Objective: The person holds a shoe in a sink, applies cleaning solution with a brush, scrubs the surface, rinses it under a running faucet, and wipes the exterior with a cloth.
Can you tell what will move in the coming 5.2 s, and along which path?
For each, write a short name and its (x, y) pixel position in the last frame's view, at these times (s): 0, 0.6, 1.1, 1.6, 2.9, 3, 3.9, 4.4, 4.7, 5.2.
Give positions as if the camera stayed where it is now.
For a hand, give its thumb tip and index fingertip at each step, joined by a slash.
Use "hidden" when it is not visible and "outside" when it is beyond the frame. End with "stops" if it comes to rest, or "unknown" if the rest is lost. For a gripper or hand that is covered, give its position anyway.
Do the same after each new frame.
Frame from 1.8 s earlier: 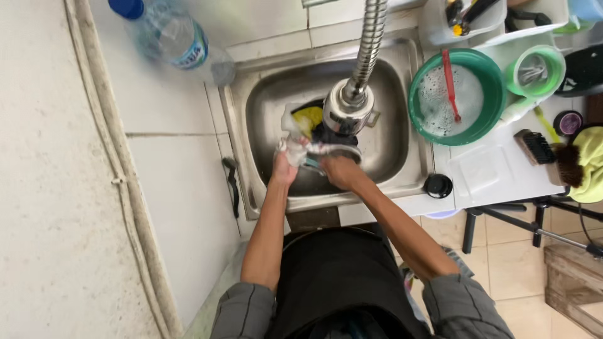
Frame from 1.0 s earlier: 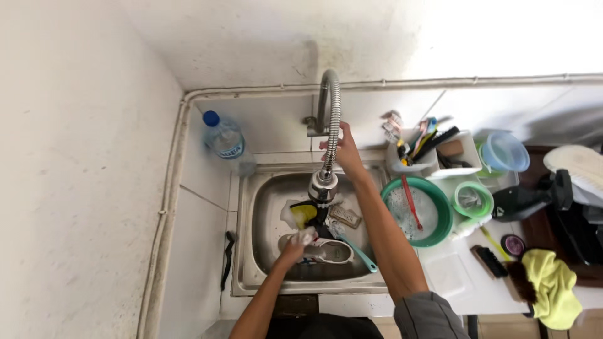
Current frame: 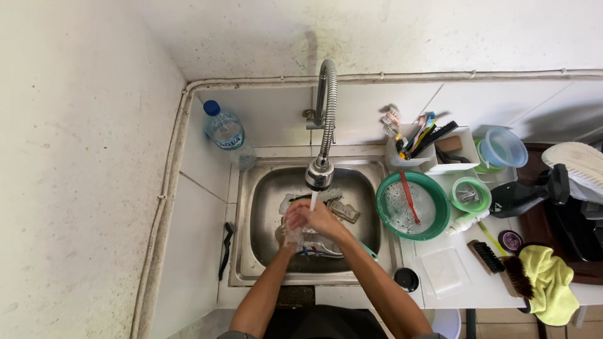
white sneaker with blue stripes: (315, 245) (317, 248) (308, 249) (314, 245) (292, 225) (291, 224) (311, 223) (304, 216) (298, 229) (299, 234)
left hand: (289, 212)/(295, 212) (304, 222)/(302, 210) (302, 235)/(277, 226) (297, 220)/(299, 220) (299, 227)/(294, 214) (297, 228)/(294, 217) (313, 249)/(299, 215) (309, 235)/(298, 215) (306, 239)/(304, 224) (309, 216)/(289, 215)
right hand: (299, 211)/(284, 215) (294, 212)/(290, 226) (295, 214)/(292, 225) (291, 206)/(286, 223) (293, 219)/(289, 228) (293, 223)/(290, 231) (320, 204)/(317, 212) (301, 224)/(297, 219) (297, 208)/(293, 219) (292, 206)/(286, 218)

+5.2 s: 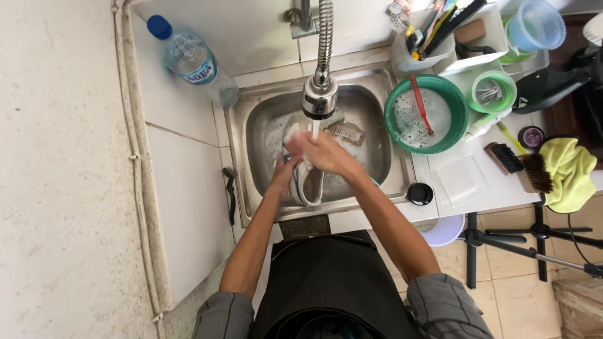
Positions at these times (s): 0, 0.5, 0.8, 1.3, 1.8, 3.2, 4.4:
white sneaker with blue stripes: (304, 169) (302, 161) (302, 160) (306, 157) (304, 162) (280, 160) (257, 159)
teal long-handled brush: (373, 182) (373, 182) (373, 182) (373, 182) hidden (364, 176) (318, 171)
left hand: (311, 148)/(290, 149) (288, 153)/(306, 156) (291, 152)/(307, 153) (293, 149)/(310, 149) (309, 167)/(303, 151) (277, 177)/(256, 152) (270, 166)/(239, 157)
right hand: (291, 142)/(287, 156) (304, 162)/(295, 167) (301, 155)/(289, 161) (293, 161)/(312, 175) (303, 143)/(307, 156) (321, 154)/(326, 147) (314, 128)/(308, 153)

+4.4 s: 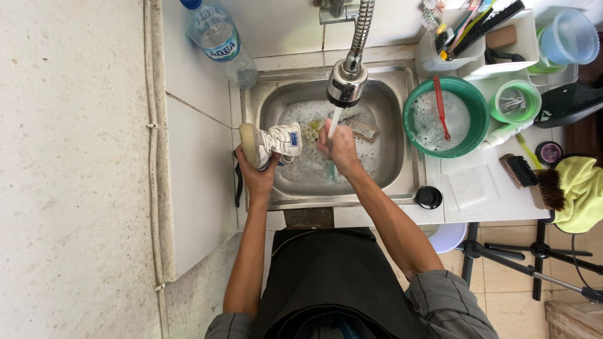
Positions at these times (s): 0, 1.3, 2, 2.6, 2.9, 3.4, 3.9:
white sneaker with blue stripes: (271, 143) (311, 184) (342, 207) stops
teal long-handled brush: (332, 162) (394, 188) (430, 200) (424, 187) (420, 168) (467, 153) (467, 153)
left hand: (282, 153)/(252, 139) (323, 190)/(304, 163) (349, 193)/(351, 187) (419, 199)/(412, 174) (422, 179)/(402, 161) (340, 137)/(354, 133) (316, 147)/(319, 145)
right hand: (332, 118)/(322, 143) (336, 189)/(331, 172) (370, 198)/(373, 185) (423, 197)/(426, 184) (425, 177)/(420, 165) (359, 159)/(355, 154) (323, 155)/(319, 158)

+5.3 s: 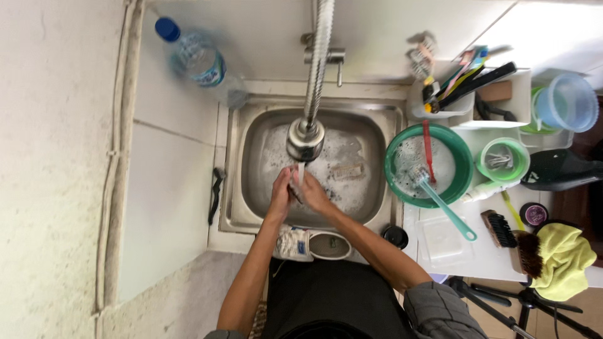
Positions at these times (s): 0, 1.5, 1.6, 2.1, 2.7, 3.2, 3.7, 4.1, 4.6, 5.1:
dark wooden brush with white bristles: (298, 188) (329, 155) (337, 127) (338, 116) (362, 212) (409, 260) (421, 261) (424, 257) (399, 253) (403, 252)
small round black jar: (395, 237) (395, 237) (395, 237) (395, 237) (395, 237) (406, 245) (398, 251) (388, 238) (381, 236) (382, 234)
left hand: (288, 169)/(298, 166) (309, 176)/(323, 177) (315, 179)/(326, 181) (306, 170)/(300, 190) (357, 228)/(358, 209) (388, 262)/(408, 227) (393, 264)/(418, 246) (387, 248)/(409, 233) (377, 244)/(400, 231) (385, 239)/(403, 228)
right hand: (293, 172)/(289, 163) (313, 164)/(322, 147) (316, 125)/(326, 115) (310, 123)/(328, 108) (358, 220)/(367, 204) (402, 271)/(416, 261) (411, 264)/(423, 253) (420, 265)/(439, 249) (391, 258)/(400, 245) (396, 255)/(404, 246)

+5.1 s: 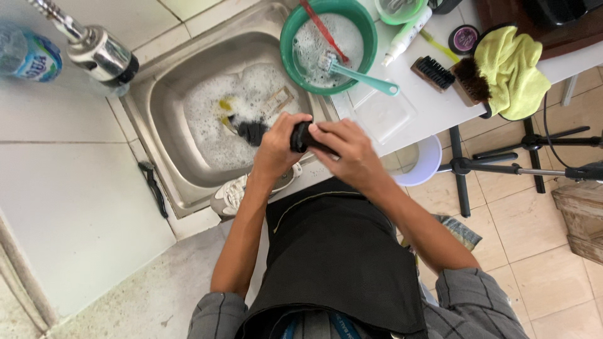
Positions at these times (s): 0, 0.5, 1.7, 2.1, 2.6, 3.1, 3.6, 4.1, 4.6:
dark wooden brush with white bristles: (321, 142) (324, 141) (319, 151) (329, 150) (311, 157) (339, 147) (319, 155) (330, 144) (326, 149)
left hand: (310, 141)/(311, 118) (304, 134)/(309, 114) (302, 132)/(305, 115) (317, 141)/(299, 120) (307, 131)/(305, 121) (313, 127)/(297, 114) (312, 136)/(308, 126) (314, 134)/(302, 110) (329, 144)/(321, 123)
right hand: (310, 146)/(309, 132) (309, 146)/(312, 126) (318, 139)/(314, 132) (332, 134)/(328, 128) (307, 145)/(310, 134) (346, 129)/(329, 125) (299, 158)/(308, 138) (337, 127)/(331, 127) (307, 150)/(319, 132)

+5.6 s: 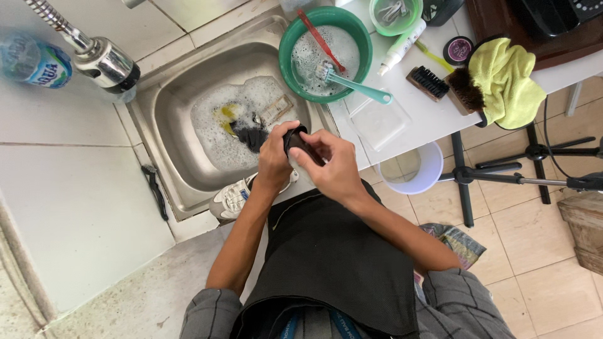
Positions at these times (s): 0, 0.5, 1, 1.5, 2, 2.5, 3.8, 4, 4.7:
white sneaker with blue stripes: (247, 194) (247, 194) (247, 194) (247, 194) (247, 194) (247, 194) (247, 194) (247, 194) (259, 204)
dark wooden brush with white bristles: (306, 151) (321, 147) (307, 157) (304, 156) (334, 157) (343, 151) (333, 134) (326, 130) (277, 159)
small round black jar: (294, 139) (289, 140) (286, 140) (294, 147) (285, 143) (300, 149) (322, 155) (324, 156) hidden
left hand: (301, 134)/(296, 123) (301, 131)/(291, 119) (296, 135)/(292, 119) (298, 145)/(302, 130) (306, 146)/(285, 124) (323, 152)/(306, 128) (339, 166)/(334, 139) (326, 171)/(308, 149) (227, 212)/(250, 202)
right hand: (293, 151)/(299, 137) (305, 149)/(310, 127) (298, 148)/(303, 136) (289, 158)/(297, 149) (340, 138)/(327, 137) (343, 144)/(343, 122) (340, 120)/(339, 113) (331, 112)/(325, 102) (278, 150)/(265, 142)

